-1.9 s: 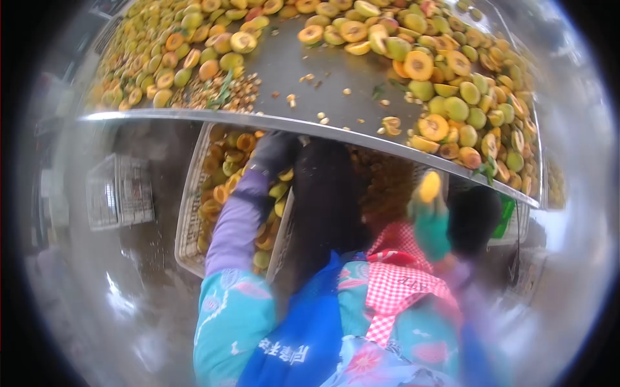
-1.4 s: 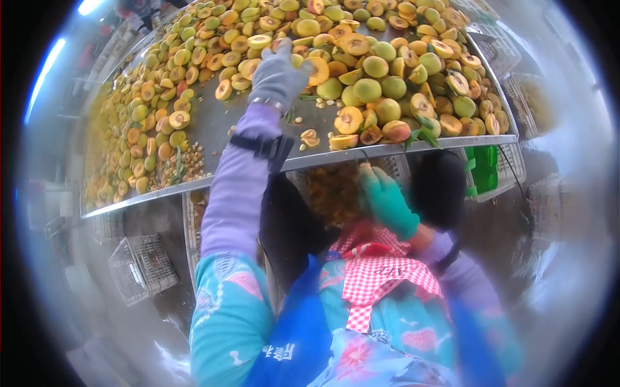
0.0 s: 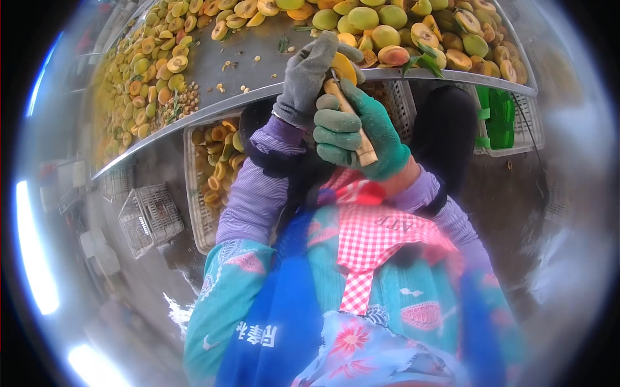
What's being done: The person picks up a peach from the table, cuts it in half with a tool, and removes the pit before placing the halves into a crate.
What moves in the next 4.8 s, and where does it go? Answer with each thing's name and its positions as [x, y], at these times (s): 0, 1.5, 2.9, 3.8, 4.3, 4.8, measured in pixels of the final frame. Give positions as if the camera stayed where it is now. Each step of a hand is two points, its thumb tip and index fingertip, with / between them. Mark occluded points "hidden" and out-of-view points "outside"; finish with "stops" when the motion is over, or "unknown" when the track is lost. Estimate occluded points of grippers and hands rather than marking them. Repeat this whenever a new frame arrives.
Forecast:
wooden-handled pitting knife: [349, 118] [346, 111] [351, 104] [374, 125] [366, 126] [362, 103]
yellow peach half: hidden [236, 3] [343, 79] [261, 118] hidden hidden
left hand: [328, 35]/[354, 57] [236, 13]/[236, 0] [324, 51]/[346, 59] [262, 112]/[254, 95] [213, 138]/[198, 128] [154, 128]/[153, 127]
right hand: [342, 79]/[337, 104] [350, 95]/[344, 119] [343, 94]/[339, 108] [373, 89]/[370, 111] [373, 90]/[356, 105] [366, 72]/[353, 95]

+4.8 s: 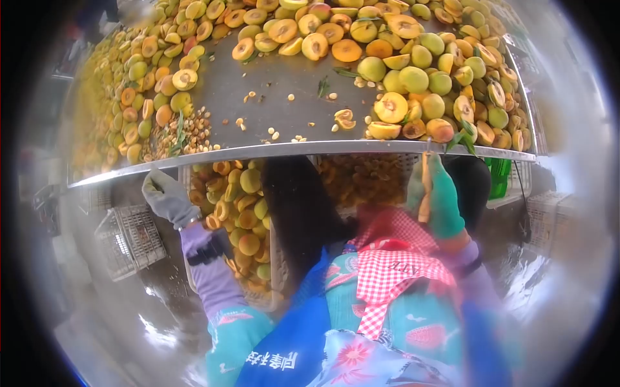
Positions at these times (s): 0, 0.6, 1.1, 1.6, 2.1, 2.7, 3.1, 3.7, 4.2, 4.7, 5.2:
wooden-handled pitting knife: [426, 184] [440, 149] [394, 197] [422, 228] [430, 202] [422, 174] [426, 197] [413, 188] [415, 199] [417, 210] [419, 221]
orange peach half: [346, 50] [356, 75] [390, 158] [336, 173] hidden hidden hidden hidden hidden hidden hidden
yellow peach half: [391, 106] [391, 106] [391, 106] [391, 106] [391, 106] [395, 116] [404, 150] [408, 166] [421, 165] [419, 167] [424, 165]
left hand: [164, 162]/[160, 159] [371, 73]/[369, 61] [386, 137]/[408, 142] [328, 169]/[330, 160] [200, 159]/[198, 161] [405, 112]/[408, 99] [421, 155]/[424, 134] [430, 170]/[418, 154] [431, 159]/[433, 154] [432, 157]/[432, 156] [441, 157]/[438, 158]
right hand: [435, 156]/[416, 173] [441, 152]/[429, 156] [392, 176]/[380, 189] [425, 194]/[423, 225] [437, 170]/[420, 190] [432, 166]/[416, 171] [441, 163]/[419, 169] [417, 182]/[406, 184] [431, 187]/[408, 191] [426, 188]/[406, 186] [433, 183]/[407, 190]

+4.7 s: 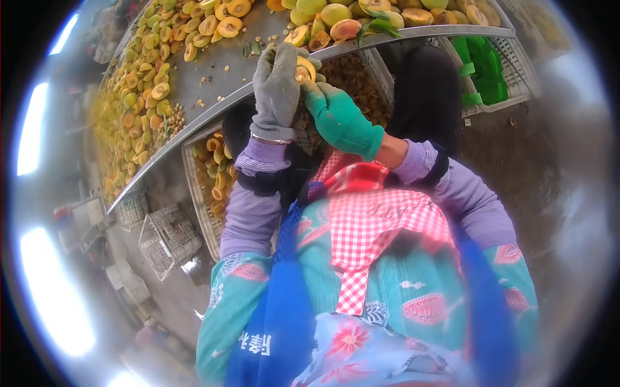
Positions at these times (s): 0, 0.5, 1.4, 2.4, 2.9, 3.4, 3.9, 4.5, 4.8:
wooden-handled pitting knife: [320, 114] [326, 126] hidden [338, 123] [338, 116] [347, 110] [343, 97] [344, 131] [352, 103]
yellow peach half: [304, 71] [307, 66] [304, 67] [321, 62] [326, 62] [330, 52] [326, 45] hidden hidden
left hand: [294, 52]/[302, 52] [302, 47]/[310, 51] [309, 52]/[305, 44] [299, 36]/[328, 42] [316, 32]/[334, 48] [314, 23]/[340, 34] [306, 12]/[341, 31] [212, 116]/[211, 119] [305, 39]/[299, 21]
right hand: [304, 84]/[304, 95] [307, 76]/[299, 97] [319, 78]/[317, 88] [324, 73]/[320, 103] [325, 70]/[321, 97] [326, 69]/[330, 94] [333, 51]/[322, 77] [327, 100]/[326, 123] [348, 71]/[337, 91]

